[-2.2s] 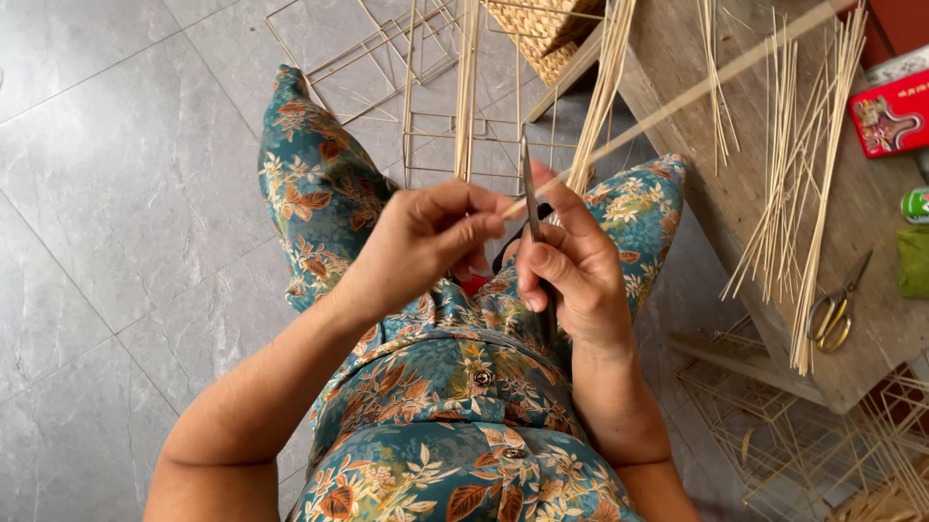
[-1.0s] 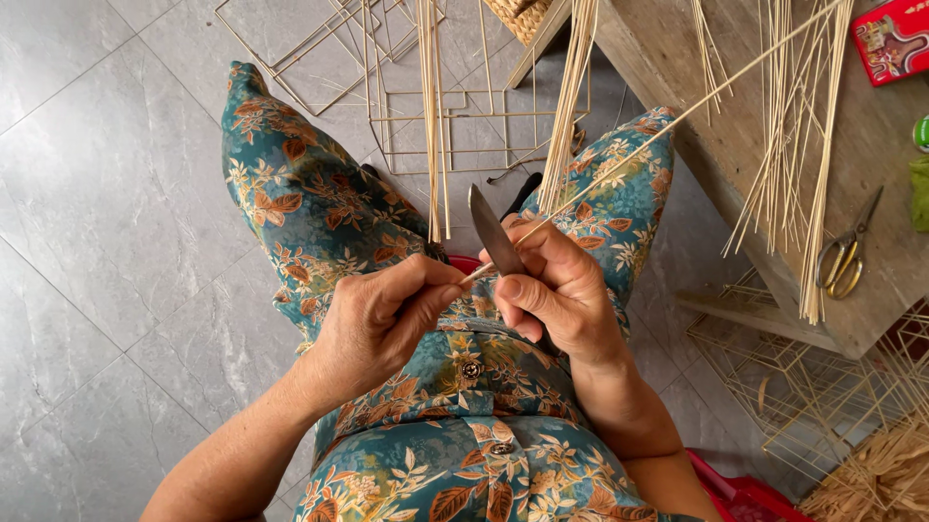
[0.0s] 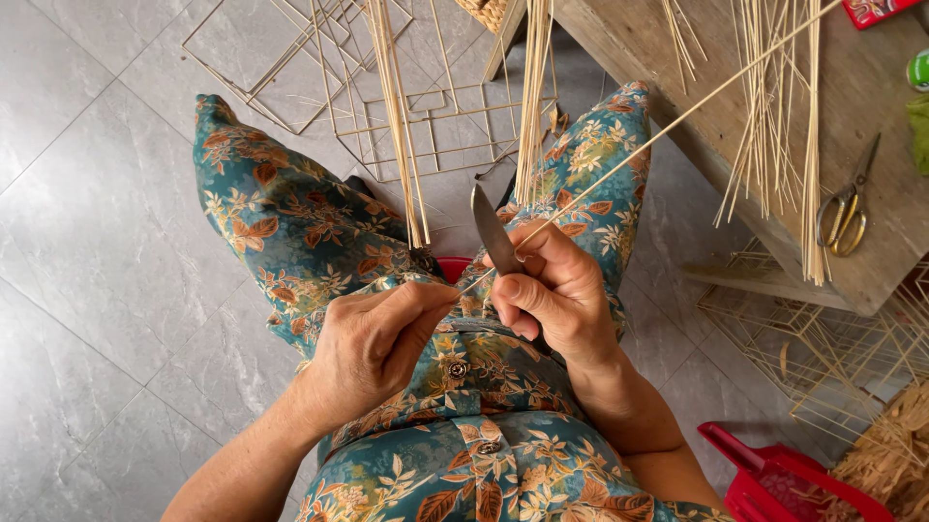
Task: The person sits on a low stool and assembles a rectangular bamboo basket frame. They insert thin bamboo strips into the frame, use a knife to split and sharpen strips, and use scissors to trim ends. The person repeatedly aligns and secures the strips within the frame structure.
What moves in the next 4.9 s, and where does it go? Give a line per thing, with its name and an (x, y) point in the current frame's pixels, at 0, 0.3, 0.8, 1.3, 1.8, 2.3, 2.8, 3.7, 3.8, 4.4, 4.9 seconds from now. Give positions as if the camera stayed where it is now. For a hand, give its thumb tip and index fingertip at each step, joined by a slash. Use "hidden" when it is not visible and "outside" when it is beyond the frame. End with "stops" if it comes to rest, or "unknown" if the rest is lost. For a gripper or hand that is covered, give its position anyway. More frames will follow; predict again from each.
knife with red and black handle: (508, 264) (512, 268) (575, 239) (707, 259) (630, 279) (595, 292) (591, 296) (735, 273) (712, 278) (628, 297) (642, 281)
single long bamboo strip: (650, 142) (641, 151) (643, 191) (655, 269) (713, 253) (664, 272) (625, 282) (595, 294) (613, 287) (602, 291) (588, 294)
left hand: (443, 312)/(450, 297) (439, 320)/(447, 301) (428, 332)/(434, 321) (461, 329)/(469, 312) (526, 295)/(533, 281) (542, 306)/(547, 296) (529, 326)/(535, 315) (571, 308)/(581, 287) (590, 299)/(598, 282) (580, 301)/(586, 289) (564, 306)/(571, 297)
right hand: (503, 277)/(497, 258) (510, 282)/(502, 262) (579, 254)/(568, 247) (715, 253)/(702, 241) (622, 278)/(615, 252) (586, 301)/(577, 290) (586, 306)/(575, 295) (733, 271)/(724, 255) (709, 283)/(706, 242) (622, 305)/(612, 283) (635, 285)/(620, 277)

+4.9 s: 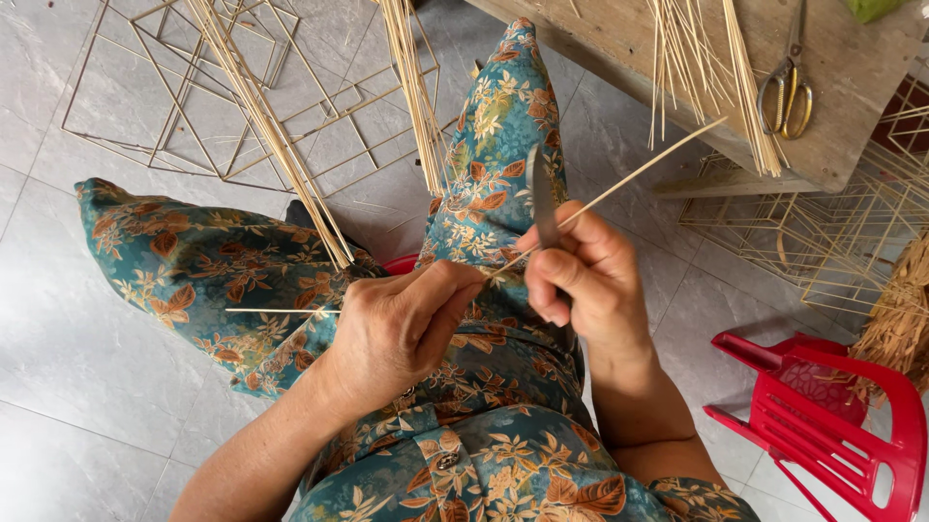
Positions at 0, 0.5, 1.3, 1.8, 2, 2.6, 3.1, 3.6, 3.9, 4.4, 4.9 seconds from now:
knife with red and black handle: (550, 241) (503, 269) (498, 264) (470, 271) (506, 240) (463, 268) (461, 273) (473, 265) (585, 191) (519, 256) (613, 172)
single long bamboo strip: (496, 273) (494, 252) (470, 249) (460, 244) (442, 270) (452, 265) (450, 269) (448, 273) (429, 268) (465, 212) (566, 122)
left hand: (473, 294)/(475, 283) (471, 278)/(468, 262) (441, 275)/(439, 264) (427, 273)/(429, 264) (430, 281)/(430, 275) (433, 285)/(431, 275) (426, 289)/(424, 280) (420, 296)/(422, 282) (386, 294)/(391, 286) (425, 246)/(438, 233) (338, 261)/(349, 259)
right hand: (543, 248)/(530, 242) (497, 279)/(489, 244) (490, 275)/(480, 238) (471, 287)/(453, 242) (498, 241)/(481, 222) (460, 279)/(445, 260) (458, 285)/(442, 269) (471, 267)/(454, 264) (595, 204)/(570, 159) (529, 261)/(517, 188) (626, 148)/(621, 85)

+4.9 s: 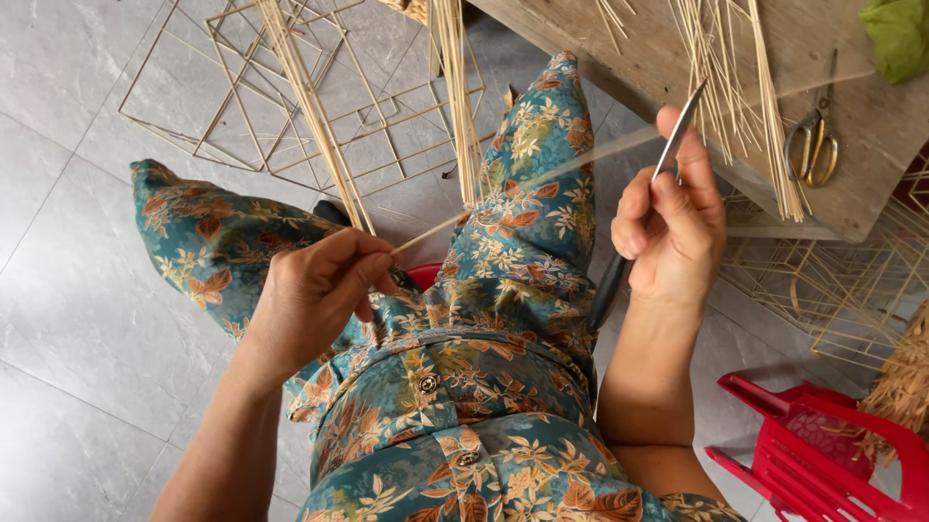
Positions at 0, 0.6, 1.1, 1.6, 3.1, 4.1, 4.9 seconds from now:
knife with red and black handle: (649, 200) (480, 286) (547, 234) (525, 266) (542, 266) (664, 233) (509, 265)
single long bamboo strip: (610, 149) (436, 205) (539, 192) (532, 233) (497, 269) (453, 249) (479, 256)
left hand: (381, 259)/(391, 259) (413, 206)/(413, 196) (390, 251)/(398, 209) (483, 268)/(499, 243) (492, 284)/(502, 268) (451, 256)/(459, 253) (478, 261)/(481, 252)
right hand: (665, 178)/(663, 121) (479, 273)/(447, 210) (556, 225)/(530, 172) (525, 260)/(504, 230) (548, 260)/(530, 257) (682, 199)/(667, 181) (510, 258)/(488, 250)

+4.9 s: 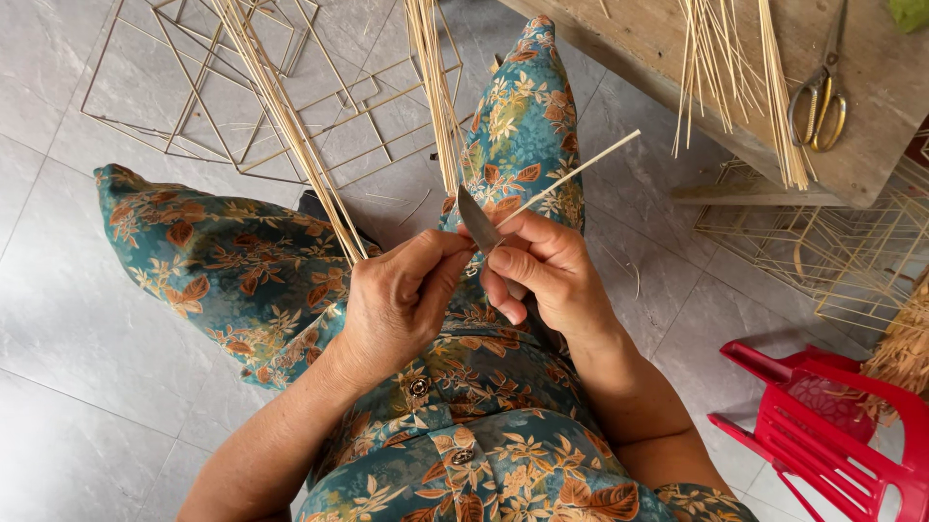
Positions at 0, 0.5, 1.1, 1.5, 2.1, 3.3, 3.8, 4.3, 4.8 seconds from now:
knife with red and black handle: (498, 257) (587, 214) (520, 239) (617, 174) (538, 196) (471, 244) (481, 236) (535, 205) (479, 234)
single long bamboo strip: (464, 249) (458, 270) (478, 209) (587, 125) (608, 86) (621, 83) (590, 107) (452, 120) (370, 80)
left hand: (464, 255)/(466, 246) (441, 279)/(446, 272) (458, 222)/(472, 218) (377, 244)/(389, 239) (364, 253)/(377, 250) (406, 266)/(411, 258) (405, 287)/(406, 278) (372, 263)/(386, 257) (421, 214)/(432, 201)
right hand: (498, 249)/(475, 242) (604, 187)/(584, 179) (535, 224)/(513, 165) (631, 132)/(618, 74) (535, 166)/(513, 120) (465, 234)/(447, 227) (475, 228)/(459, 234) (530, 189)/(504, 161) (442, 243)/(437, 226)

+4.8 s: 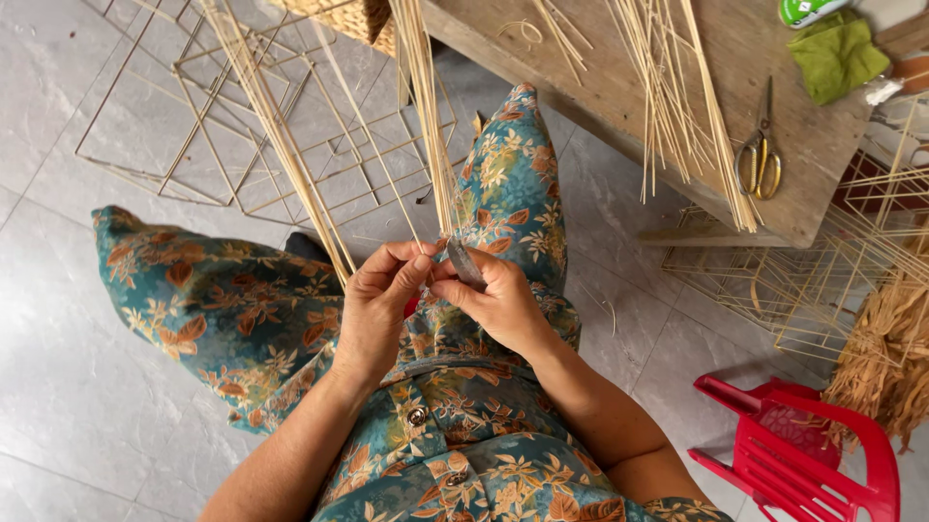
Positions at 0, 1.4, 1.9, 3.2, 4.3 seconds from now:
knife with red and black handle: (473, 278) (590, 69) (595, 81) (728, 142) (814, 155)
single long bamboo strip: (370, 138) (509, 8) stops
small bunch of a few bamboo strips: (560, 32) outside outside (798, 100) (798, 100)
thick bundle of bamboo strips: (718, 116) (718, 116) (718, 116) (702, 77) (786, 64)
left hand: (422, 261)/(431, 249) (188, 290)/(186, 281) (196, 287)/(199, 288) (201, 300)/(207, 300) (212, 297)/(219, 292)
right hand: (439, 287)/(434, 271) (554, 40)/(564, 42) (557, 43)/(562, 51) (703, 111)/(717, 110) (788, 122)/(800, 111)

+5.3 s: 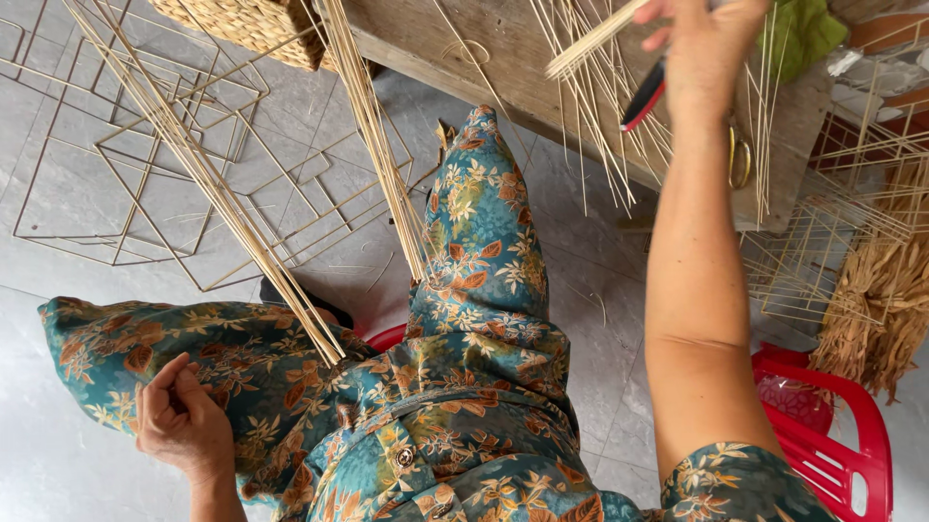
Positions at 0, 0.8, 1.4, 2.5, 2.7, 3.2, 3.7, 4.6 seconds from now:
knife with red and black handle: hidden (472, 137) (375, 217) (750, 187) (660, 212) (575, 142) (646, 101) (588, 70)
thick bundle of bamboo strips: hidden (384, 99) (273, 178) (740, 131) (647, 141) (180, 145) (106, 227) (280, 242)
loose bunch of thin bamboo strips: (598, 94) (598, 94) (598, 94) (598, 94) (598, 94) (598, 94) outside (556, 10)
left hand: (179, 369)/(187, 363) (181, 359)/(180, 349) (180, 359)/(180, 353) (178, 367)/(182, 358) (263, 347)/(247, 323) (374, 289)/(385, 259) (244, 339)/(282, 296) (302, 308)/(294, 293)

